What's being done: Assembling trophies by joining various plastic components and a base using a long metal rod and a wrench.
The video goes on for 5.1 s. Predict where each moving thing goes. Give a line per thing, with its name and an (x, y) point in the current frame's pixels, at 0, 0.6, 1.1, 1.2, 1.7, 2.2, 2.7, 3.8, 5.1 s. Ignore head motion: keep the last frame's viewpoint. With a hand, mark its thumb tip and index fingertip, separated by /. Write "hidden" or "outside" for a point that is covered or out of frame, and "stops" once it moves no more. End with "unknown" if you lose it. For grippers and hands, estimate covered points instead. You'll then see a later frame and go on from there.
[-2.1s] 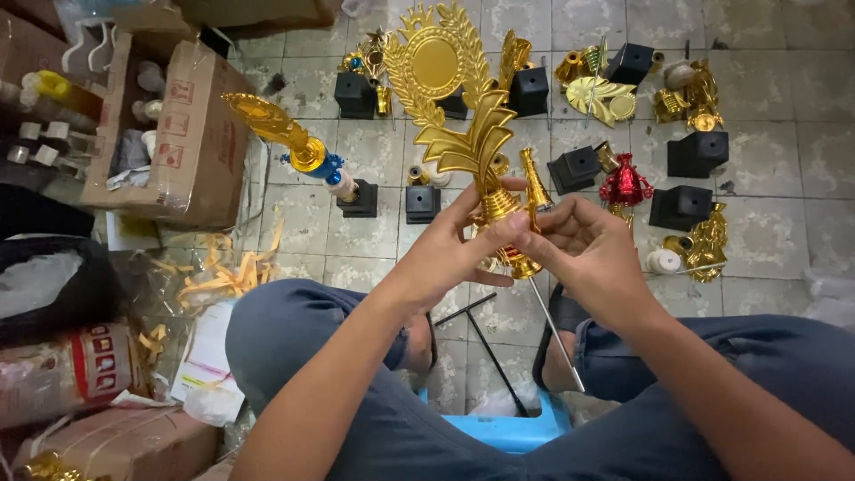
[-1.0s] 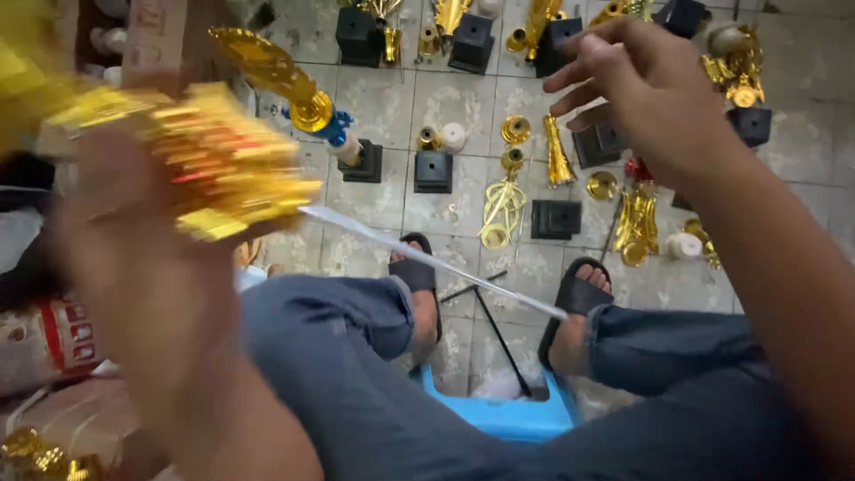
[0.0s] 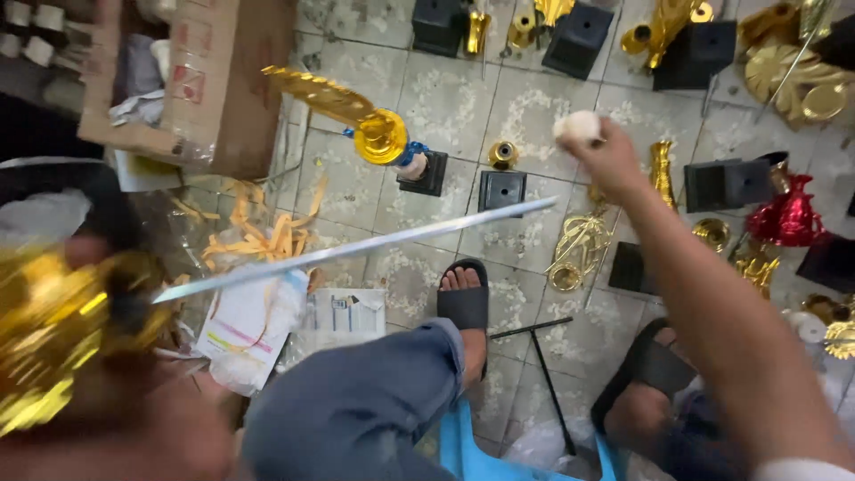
gold and red trophy top with metal rod: (73, 321) outside (617, 346) (604, 341) (572, 328) (479, 285) (452, 276) (559, 308) (762, 358)
white ribbed trophy spacer: (577, 130) hidden outside outside outside hidden outside hidden outside
right hand: (568, 140)/(589, 121) outside outside outside outside unknown

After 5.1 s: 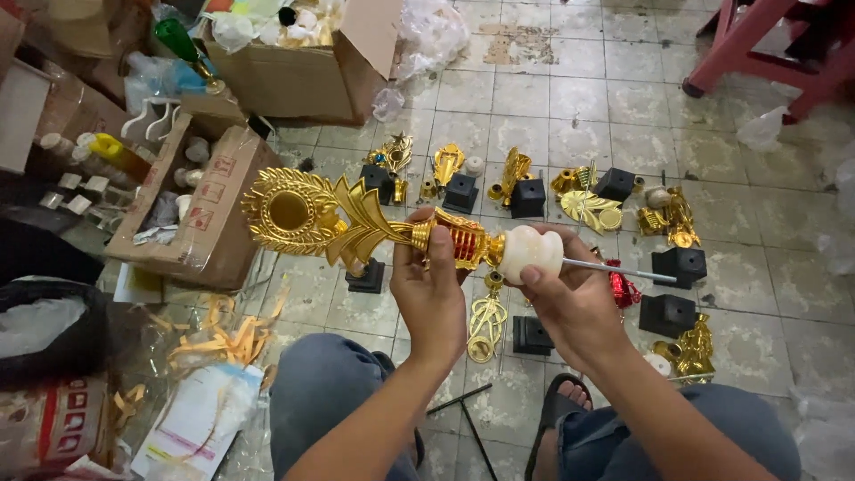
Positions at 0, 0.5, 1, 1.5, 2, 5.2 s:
gold and red trophy top with metal rod: (457, 240) (455, 260) (472, 319) (441, 376) (432, 364) hidden
white ribbed trophy spacer: (530, 255) (515, 279) (512, 315) (466, 372) (470, 355) (468, 370)
left hand: (438, 233)/(428, 215) (424, 233)/(436, 240) (454, 294)/(503, 310) (423, 348)/(466, 356) (394, 358)/(445, 363) unknown
right hand: (527, 272)/(535, 229) (491, 296)/(518, 243) (485, 324)/(500, 287) (460, 396)/(444, 344) (445, 372)/(459, 326) (450, 389)/(456, 348)

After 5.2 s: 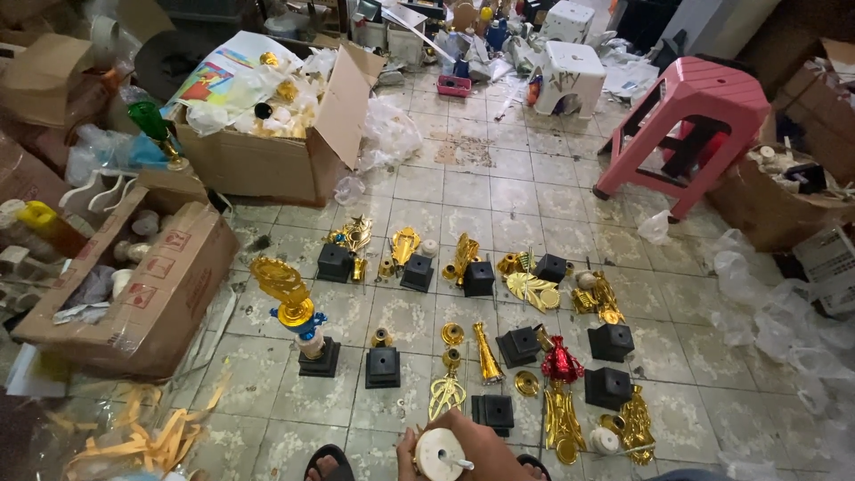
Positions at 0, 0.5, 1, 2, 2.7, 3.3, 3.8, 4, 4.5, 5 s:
gold and red trophy top with metal rod: hidden hidden (412, 452) hidden hidden (414, 437) outside outside (428, 451) (442, 437)
white ribbed trophy spacer: (440, 453) (440, 454) (445, 454) (438, 451) (428, 449) (409, 475) outside outside (422, 445) (431, 445)
short gold flared cone: (382, 338) (382, 338) (382, 338) (382, 338) (382, 338) (382, 338) (379, 335) (388, 314) (508, 283) (576, 378)
right hand: (423, 475)/(427, 429) (417, 477)/(431, 426) (425, 480)/(435, 428) outside/(430, 429) outside/(435, 384) (457, 339)/(455, 321) (397, 339)/(372, 330) (389, 319)/(389, 310) (509, 283)/(507, 267) (585, 401)/(581, 350)

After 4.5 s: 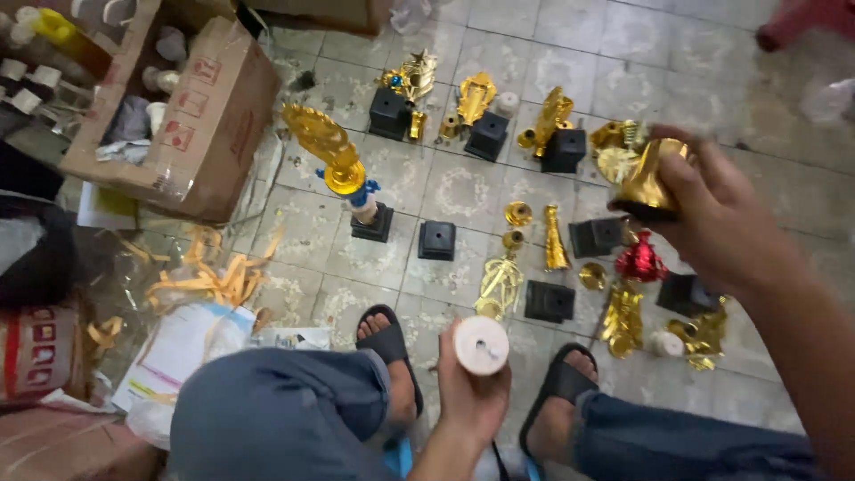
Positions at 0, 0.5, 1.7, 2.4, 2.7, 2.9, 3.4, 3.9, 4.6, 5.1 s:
gold and red trophy top with metal rod: (486, 351) (503, 340) (506, 344) (506, 349) (472, 352) (483, 366) (479, 360) (481, 359) (469, 359) (504, 358)
white ribbed trophy spacer: (480, 345) (490, 346) (495, 347) (499, 351) (495, 345) (491, 345) (483, 342) (482, 342) (475, 344) (464, 348)
short gold flared cone: (652, 180) (753, 359) (645, 404) (667, 417) (634, 398) (612, 392) (563, 383) (523, 366) (502, 359) (502, 378)
left hand: (455, 320)/(476, 320) (465, 330)/(487, 328) (471, 329)/(492, 329) (471, 328)/(492, 327) (473, 327)/(491, 327) (470, 326)/(491, 325) (468, 325)/(492, 325) (469, 323)/(497, 323) (458, 320)/(487, 319) (458, 327)/(484, 329)
right hand: (653, 181)/(651, 152) (745, 378)/(757, 304) (613, 431)/(672, 346) (619, 439)/(671, 356) (591, 421)/(626, 341) (570, 415)/(599, 339) (531, 406)/(553, 328) (504, 395)/(521, 318) (481, 381)/(479, 328) (484, 391)/(481, 337)

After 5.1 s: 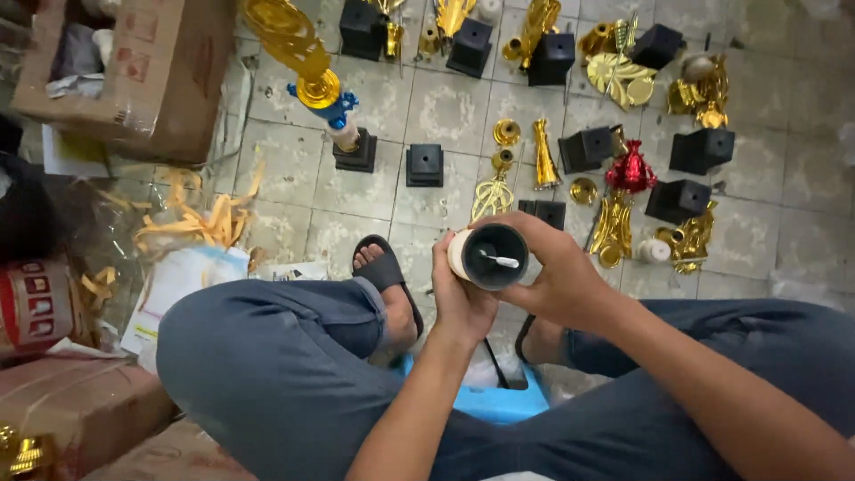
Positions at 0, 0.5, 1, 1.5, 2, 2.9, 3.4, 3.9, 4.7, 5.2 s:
gold and red trophy top with metal rod: (497, 259) (496, 261) (463, 235) (464, 235) (464, 226) (440, 241) (476, 243) (494, 237) (502, 238) (462, 256)
white ribbed trophy spacer: (458, 253) (461, 254) (473, 253) (473, 254) (458, 247) (438, 259) (441, 250) (455, 250) (462, 251) (473, 251)
short gold flared cone: (494, 255) (497, 256) (506, 249) (508, 250) (486, 267) (439, 302) (473, 242) (487, 237) (497, 238) (511, 242)
black square trophy base: (425, 164) (425, 164) (425, 164) (425, 164) (425, 164) (457, 98) (757, 113) (730, 198) (684, 192) (668, 194)
left hand: (450, 233)/(476, 234) (455, 234)/(481, 239) (452, 228)/(485, 231) (453, 228)/(487, 236) (444, 231)/(473, 241) (417, 242)/(447, 247) (430, 234)/(450, 231) (443, 234)/(460, 233) (447, 236)/(463, 238) (453, 237)/(470, 237)
right hand: (478, 275)/(473, 222) (482, 281)/(476, 229) (486, 284)/(478, 217) (484, 286)/(478, 220) (542, 232)/(534, 163) (456, 111)/(482, 67) (811, 122)/(759, 103) (809, 209)/(760, 128) (728, 226)/(701, 156) (706, 252)/(711, 240)

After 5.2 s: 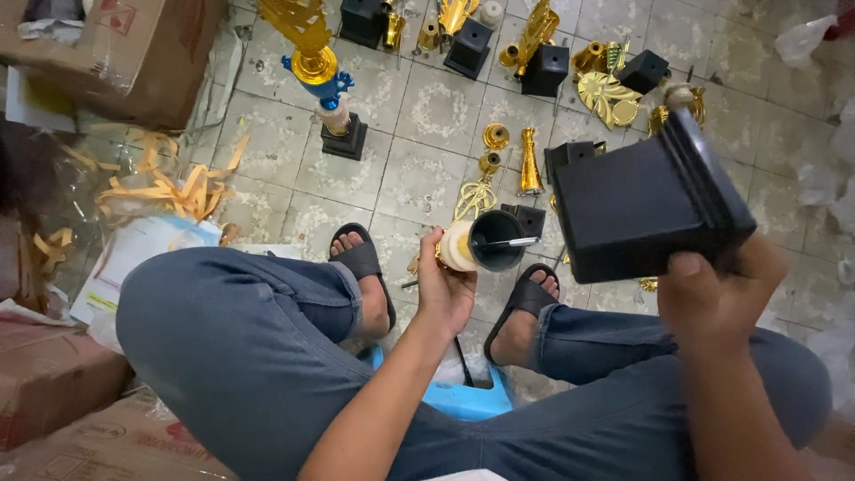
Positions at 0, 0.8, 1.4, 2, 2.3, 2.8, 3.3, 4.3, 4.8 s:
gold and red trophy top with metal rod: (444, 250) (445, 253) (448, 254) (448, 255) (450, 258) (452, 268) (457, 272) (439, 242) (411, 238)
white ribbed trophy spacer: (456, 246) (464, 248) (471, 251) (462, 251) (463, 251) (457, 257) (467, 260) (432, 236) (388, 251)
short gold flared cone: (493, 240) (508, 240) (492, 250) (477, 250) (473, 249) hidden hidden hidden hidden
black square trophy base: (648, 203) (625, 206) (567, 239) (563, 252) (557, 248) (534, 235) (536, 222) (367, 167) (270, 309)
left hand: (437, 230)/(453, 232) (440, 230)/(459, 233) (446, 231)/(461, 233) (447, 232)/(467, 233) (450, 234)/(468, 233) (448, 239)/(465, 244) (450, 241)/(469, 249) (416, 243)/(436, 232) (399, 251)/(411, 243)
right hand: (679, 258)/(683, 250) (687, 247)/(673, 256) (574, 281)/(588, 244) (536, 316)/(561, 248) (525, 320)/(591, 240) (501, 288)/(552, 219) (501, 269)/(551, 210) unknown

